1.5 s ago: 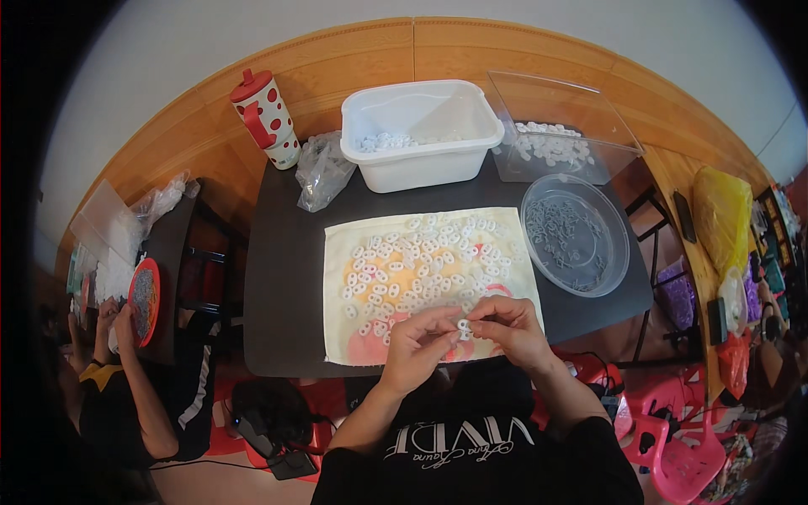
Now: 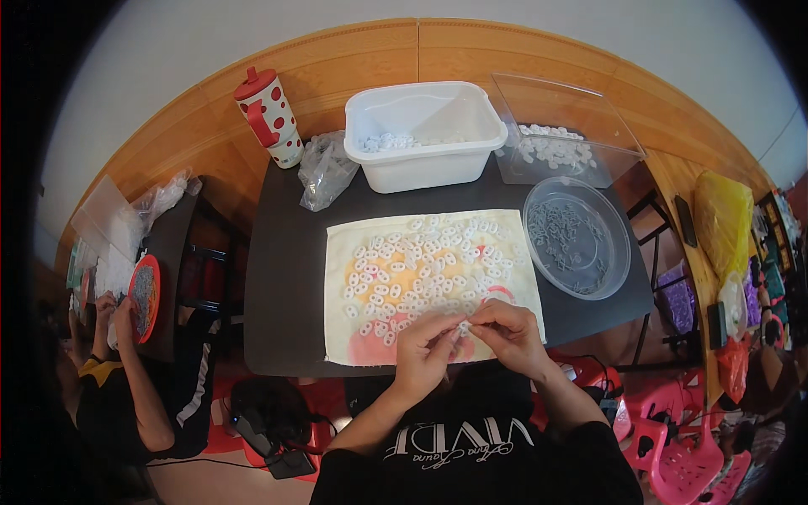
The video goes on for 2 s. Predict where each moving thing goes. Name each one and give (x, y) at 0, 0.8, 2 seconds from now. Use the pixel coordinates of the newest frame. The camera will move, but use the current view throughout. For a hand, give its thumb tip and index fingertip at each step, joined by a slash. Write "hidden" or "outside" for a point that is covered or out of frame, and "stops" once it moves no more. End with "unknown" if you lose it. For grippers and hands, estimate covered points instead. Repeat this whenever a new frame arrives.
left hand: (456, 332)/(464, 317) (456, 333)/(462, 314) (443, 346)/(450, 337)
right hand: (473, 331)/(472, 326) (473, 332)/(471, 327) (477, 354)/(464, 341)

